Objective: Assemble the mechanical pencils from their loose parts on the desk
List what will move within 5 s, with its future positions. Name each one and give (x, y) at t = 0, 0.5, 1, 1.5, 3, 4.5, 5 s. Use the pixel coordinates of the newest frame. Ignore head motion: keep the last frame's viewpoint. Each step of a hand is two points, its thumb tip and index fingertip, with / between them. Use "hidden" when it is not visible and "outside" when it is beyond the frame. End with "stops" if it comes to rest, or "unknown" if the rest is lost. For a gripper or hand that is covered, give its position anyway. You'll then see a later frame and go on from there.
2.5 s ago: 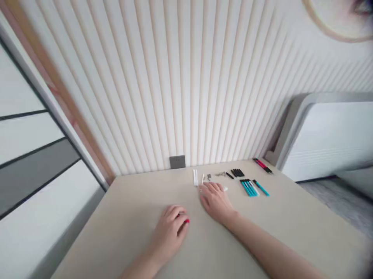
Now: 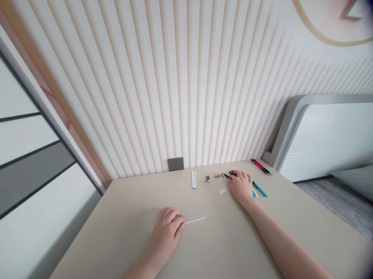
red pencil barrel with black clip end: hidden (177, 226) hidden hidden (171, 217) stops
black pencil grip section: (228, 177) (201, 198) (187, 216) (183, 211) (183, 218) (184, 220) (185, 222)
left hand: (183, 222)/(186, 226) (184, 222)/(188, 208) (184, 221)/(188, 216) (183, 218)/(183, 214) (187, 221)/(188, 220) (188, 223)/(190, 220) (190, 225)/(191, 224)
right hand: (231, 178)/(230, 178) (207, 200)/(202, 198) (209, 198)/(208, 200) (221, 193)/(221, 197) (197, 211)/(193, 211) (197, 222)/(187, 213) (197, 219)/(189, 217)

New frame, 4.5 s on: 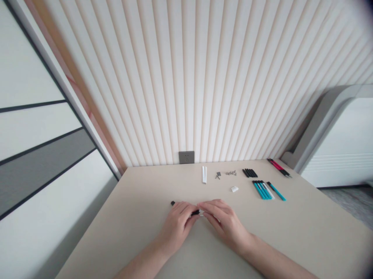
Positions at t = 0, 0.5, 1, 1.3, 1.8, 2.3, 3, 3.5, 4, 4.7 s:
red pencil barrel with black clip end: (182, 209) (181, 209) (181, 209) (186, 216) (183, 214) (181, 200) (196, 207) (196, 207) (196, 209) (186, 200)
black pencil grip section: (195, 213) (196, 215) (196, 214) (186, 204) (178, 204) (176, 196) (187, 205) (185, 200) (190, 201) (179, 194)
small white plastic insert: (200, 210) (202, 210) (202, 209) hidden hidden hidden (206, 203) (206, 203) (202, 208) hidden
left hand: (198, 215)/(200, 213) (199, 218)/(200, 217) (197, 216)/(199, 215) (187, 208)/(189, 203) (177, 212)/(181, 215) (174, 202)/(178, 202) (188, 209)/(195, 206) (193, 210)/(194, 207) (195, 212)/(199, 209) (184, 203)/(187, 200)
right hand: (207, 216)/(198, 206) (207, 214)/(199, 210) (208, 213)/(199, 208) (221, 191)/(218, 191) (219, 196)/(215, 196) (218, 196)/(214, 197) (209, 205)/(206, 197) (211, 207)/(207, 203) (209, 214)/(199, 205) (217, 197)/(212, 196)

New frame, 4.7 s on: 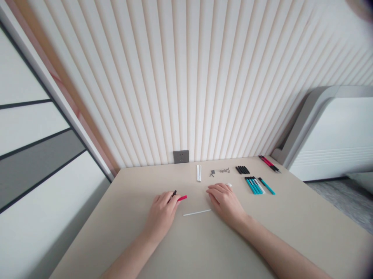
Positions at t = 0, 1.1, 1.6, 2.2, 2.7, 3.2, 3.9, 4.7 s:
red pencil barrel with black clip end: (181, 199) (176, 201) (168, 201) stops
thin white refill tube: (197, 212) (197, 212) (197, 212) (197, 212) (197, 212) (201, 214) (197, 204) (205, 203)
black pencil grip section: (174, 194) (171, 189) (174, 193) (187, 207) (191, 212) (191, 212) (186, 206) (191, 212)
left hand: (179, 202)/(182, 199) (172, 199)/(180, 191) (178, 197)/(176, 190) (187, 210)/(189, 208) (192, 214)/(194, 213) (191, 214)/(194, 213) (186, 209)/(190, 205) (192, 215)/(196, 213)
right hand: (211, 194)/(206, 194) (212, 187)/(210, 184) (217, 187)/(215, 189) (211, 193)/(204, 189) (201, 216)/(195, 212) (200, 216)/(193, 210) (206, 202)/(205, 207) (206, 206)/(204, 205)

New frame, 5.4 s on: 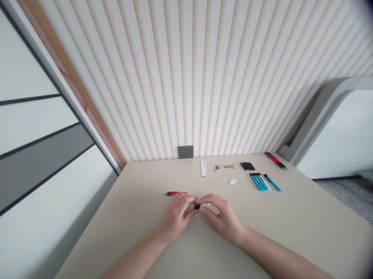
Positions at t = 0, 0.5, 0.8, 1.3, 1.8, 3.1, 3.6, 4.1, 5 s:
red pencil barrel with black clip end: (176, 194) (179, 194) (181, 194) (187, 197) (187, 197) (191, 205) (190, 201) (190, 202) (191, 196)
thin white refill tube: (206, 205) (210, 190) (209, 187) (202, 195) (202, 195) hidden hidden hidden hidden
black pencil grip section: (197, 207) (205, 199) (220, 196) hidden hidden (207, 200) (205, 200) (207, 199) (206, 196)
left hand: (196, 210)/(198, 201) (186, 198)/(192, 193) (181, 194)/(181, 194) (188, 199)/(189, 198) (188, 199)/(188, 198) (190, 207)/(193, 206) (189, 203)/(192, 201) (191, 204)/(191, 200) (186, 198)/(186, 194)
right hand: (202, 210)/(198, 204) (210, 196)/(205, 196) (214, 191)/(207, 190) (211, 197)/(205, 196) (211, 196)/(206, 197) (205, 203)/(201, 195) (205, 202)/(203, 201) (207, 203)/(203, 202) (209, 196)/(208, 204)

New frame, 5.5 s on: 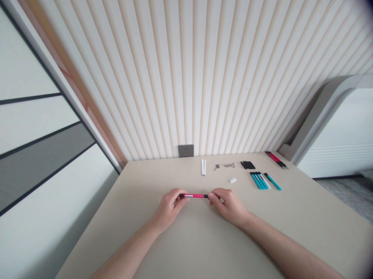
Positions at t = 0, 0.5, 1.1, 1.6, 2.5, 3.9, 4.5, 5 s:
left hand: (188, 198)/(188, 198) (187, 197)/(187, 195) (186, 196)/(186, 193) (185, 196)/(187, 193) (182, 197)/(188, 198) (179, 190)/(186, 193) (192, 202)/(192, 207) (188, 199)/(189, 194)
right hand: (210, 195)/(210, 205) (208, 196)/(209, 205) (211, 194)/(211, 202) (211, 194)/(214, 205) (211, 195)/(209, 199) (210, 195)/(208, 199) (208, 201)/(210, 205) (210, 196)/(208, 194)

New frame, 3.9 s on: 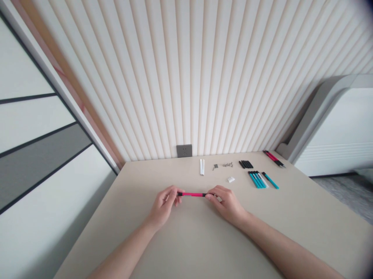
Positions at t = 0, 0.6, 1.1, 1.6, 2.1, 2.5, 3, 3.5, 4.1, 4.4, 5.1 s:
red pencil barrel with black clip end: (191, 195) (190, 202) (191, 194) (190, 195) (190, 195) (188, 193) (185, 190) (185, 189) (188, 193) stops
silver cone tip: hidden hidden hidden hidden (232, 163) (234, 168) (209, 188) (208, 189) (210, 188) stops
left hand: (178, 190)/(185, 193) (190, 202)/(190, 207) (187, 199)/(188, 194) (185, 197)/(187, 196) (183, 196)/(187, 195) (182, 195)/(186, 193) (179, 192)/(181, 189) (180, 192)/(182, 189) (184, 196)/(186, 195) stops
right hand: (208, 195)/(207, 199) (206, 201)/(209, 205) (209, 196)/(207, 194) (209, 196)/(207, 194) (235, 168)/(232, 163) (235, 168)/(234, 170) (212, 187)/(210, 188) (209, 190)/(208, 191) stops

